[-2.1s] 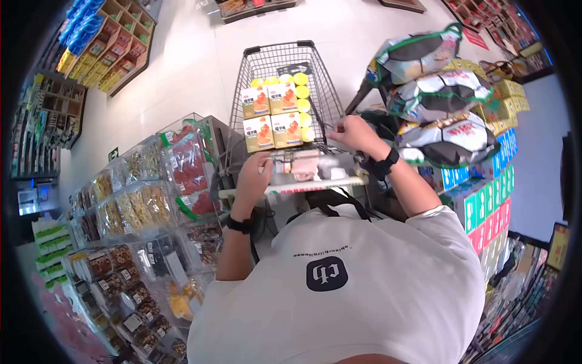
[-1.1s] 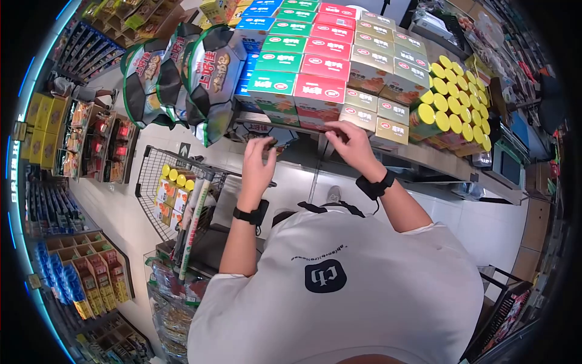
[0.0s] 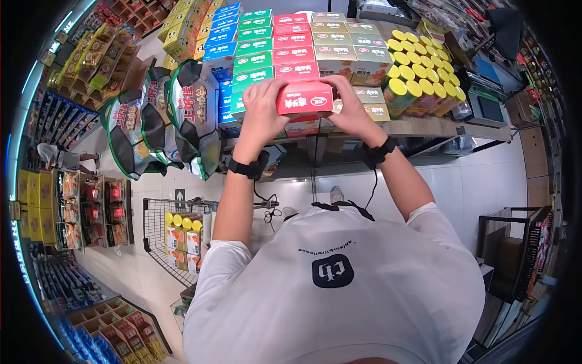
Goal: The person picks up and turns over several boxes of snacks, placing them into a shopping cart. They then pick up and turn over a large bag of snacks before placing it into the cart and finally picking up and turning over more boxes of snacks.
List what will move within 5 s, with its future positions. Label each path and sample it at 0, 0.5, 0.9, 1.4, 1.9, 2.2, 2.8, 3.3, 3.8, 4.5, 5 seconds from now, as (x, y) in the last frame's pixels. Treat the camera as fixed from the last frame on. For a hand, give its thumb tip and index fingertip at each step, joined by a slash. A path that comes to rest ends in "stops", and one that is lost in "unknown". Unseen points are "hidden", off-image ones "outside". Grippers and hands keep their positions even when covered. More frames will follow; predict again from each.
red and white snack box: (305, 100) (312, 94) (314, 93) (311, 98) (299, 116) (276, 133) (277, 131) (279, 119) (291, 115) (248, 142) (166, 234)
left hand: (288, 113)/(284, 84) (303, 110)/(290, 90) (305, 105)/(291, 92) (309, 110)/(287, 97) (281, 140)/(277, 119) (261, 156)/(248, 135) (255, 156)/(243, 136) (279, 144)/(247, 125) (283, 128)/(261, 112) (252, 156)/(221, 156) (211, 251)/(177, 252)
right hand: (328, 111)/(322, 78) (334, 91)/(325, 88) (340, 86)/(326, 89) (334, 95)/(335, 83) (323, 110)/(304, 110) (293, 130)/(290, 115) (295, 129)/(291, 114) (297, 122)/(314, 91) (320, 103)/(307, 91) (272, 129)/(271, 99) (168, 239)/(163, 210)

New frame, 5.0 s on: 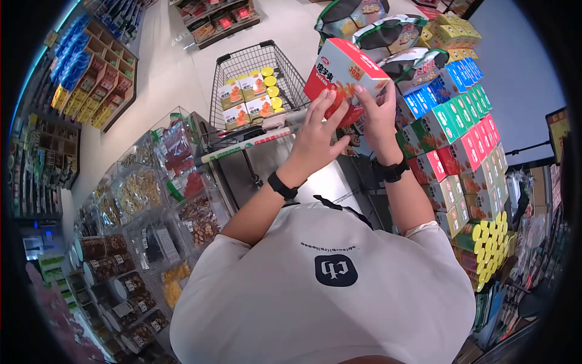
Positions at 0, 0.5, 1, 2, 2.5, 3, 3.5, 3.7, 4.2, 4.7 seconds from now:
red and white snack box: (346, 80) (240, 74) (234, 108) (238, 112) stops
red and white snack box: (467, 154) (467, 154) (467, 154) (467, 154) (467, 154) (467, 154) (468, 156) (466, 158) (463, 163) (465, 174)
left hand: (343, 134)/(345, 99) (226, 79)/(230, 80) (229, 106)/(233, 108) (245, 117)/(244, 111) (347, 155)/(350, 145) (421, 180)/(425, 171) (462, 155)/(478, 145) (459, 150)/(475, 145) (461, 155)/(476, 148) (471, 169)/(469, 158)
right hand: (359, 86)/(372, 73) (247, 49)/(248, 54) (234, 97)/(236, 101) (307, 101)/(306, 93) (390, 165)/(390, 156) (441, 204)/(446, 196) (469, 172)/(483, 166) (466, 172)/(482, 163) (463, 178)/(480, 173) (486, 189)/(485, 180)

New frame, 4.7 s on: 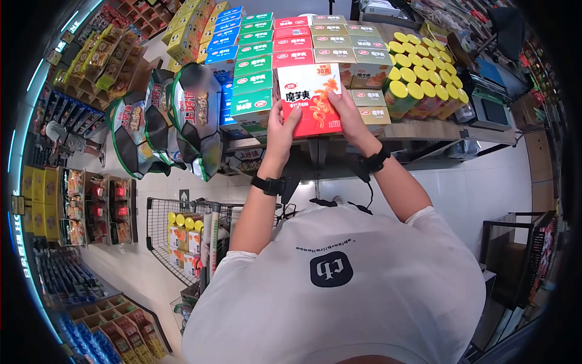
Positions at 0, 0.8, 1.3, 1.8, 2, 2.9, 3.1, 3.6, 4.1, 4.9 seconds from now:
red and white snack box: (311, 100) (329, 76) (305, 94) (312, 90) (303, 91) (321, 119) (306, 134) (187, 226) (150, 271) (189, 245)
left hand: (297, 105)/(290, 96) (310, 109)/(296, 81) (286, 97)/(285, 91) (282, 101)/(294, 98) (286, 104)/(282, 97) (312, 144)/(289, 117) (300, 172)/(269, 138) (199, 259)/(168, 241) (153, 285)/(149, 277) (190, 257)/(194, 259)
right hand: (331, 90)/(325, 80) (331, 77)/(328, 63) (314, 96)/(317, 80) (335, 90)/(326, 80) (327, 94)/(340, 75) (345, 121)/(331, 98) (328, 149)/(314, 115) (202, 240)/(182, 210) (149, 272)/(145, 261) (185, 241)/(189, 237)

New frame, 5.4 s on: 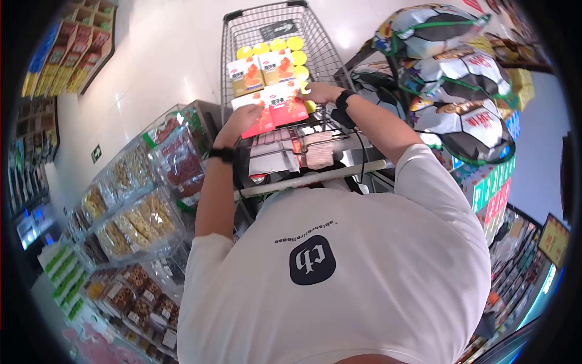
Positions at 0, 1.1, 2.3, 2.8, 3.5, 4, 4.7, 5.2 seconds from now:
green and white snack box: (476, 197) (476, 197) (472, 198) (475, 210) (484, 215) (495, 219) (487, 219) (489, 217)
left hand: (262, 110)/(264, 111) (278, 159)/(276, 156) (462, 200)/(477, 182) (466, 208)/(486, 192) (493, 206)/(493, 198) (484, 225)/(497, 197) (491, 206)/(489, 196) (488, 203)/(485, 203)
right hand: (299, 100)/(306, 90) (378, 182)/(379, 171) (461, 206)/(479, 210) (464, 219)/(481, 220) (488, 227)/(488, 213) (491, 230)/(500, 230) (488, 229)/(489, 215) (488, 238)/(489, 217)

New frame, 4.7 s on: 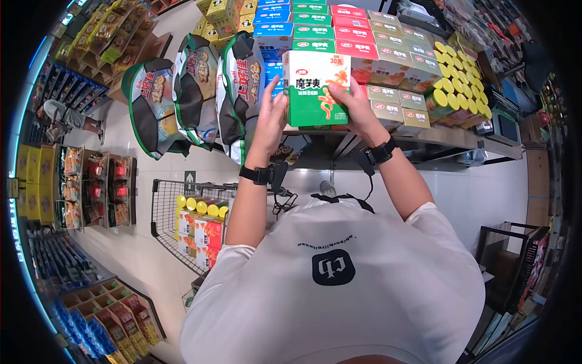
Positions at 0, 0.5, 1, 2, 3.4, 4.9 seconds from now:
green and white snack box: (317, 88) (313, 86) (311, 99) (302, 108) (197, 257) (183, 250)
left hand: (280, 95)/(288, 83) (283, 95)/(297, 89) (289, 97)/(302, 92) (260, 99)/(293, 115) (207, 275)/(179, 267) (187, 263)/(183, 261)
right hand: (332, 86)/(328, 73) (345, 87)/(326, 76) (327, 92)/(326, 79) (322, 77)/(308, 88) (208, 261)/(181, 247) (187, 238)/(183, 230)

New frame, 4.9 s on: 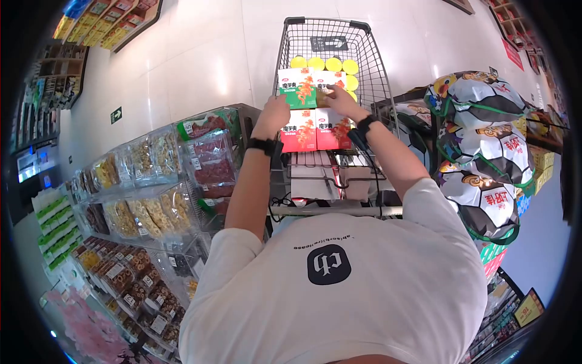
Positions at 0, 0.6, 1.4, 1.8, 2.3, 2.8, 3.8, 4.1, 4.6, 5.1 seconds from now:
green and white snack box: (481, 253) (481, 253) (481, 253) (481, 253) (472, 255) (480, 273) (474, 275) (482, 271) (479, 277) (478, 268)
left hand: (287, 107)/(284, 95) (347, 189)/(349, 169) (442, 258)/(446, 250) (465, 253)/(478, 237) (465, 252)/(479, 239) (473, 273)/(490, 262) (481, 272)/(487, 254) (483, 272)/(487, 260) (478, 283)/(493, 258) (484, 265)/(480, 259)
right hand: (323, 100)/(328, 88) (405, 211)/(408, 201) (451, 275)/(456, 269) (461, 270)/(475, 270) (460, 264)/(473, 266) (467, 281)/(480, 282) (476, 288)/(476, 275) (478, 285)/(480, 270) (479, 287)/(480, 270) (476, 281)/(477, 268)

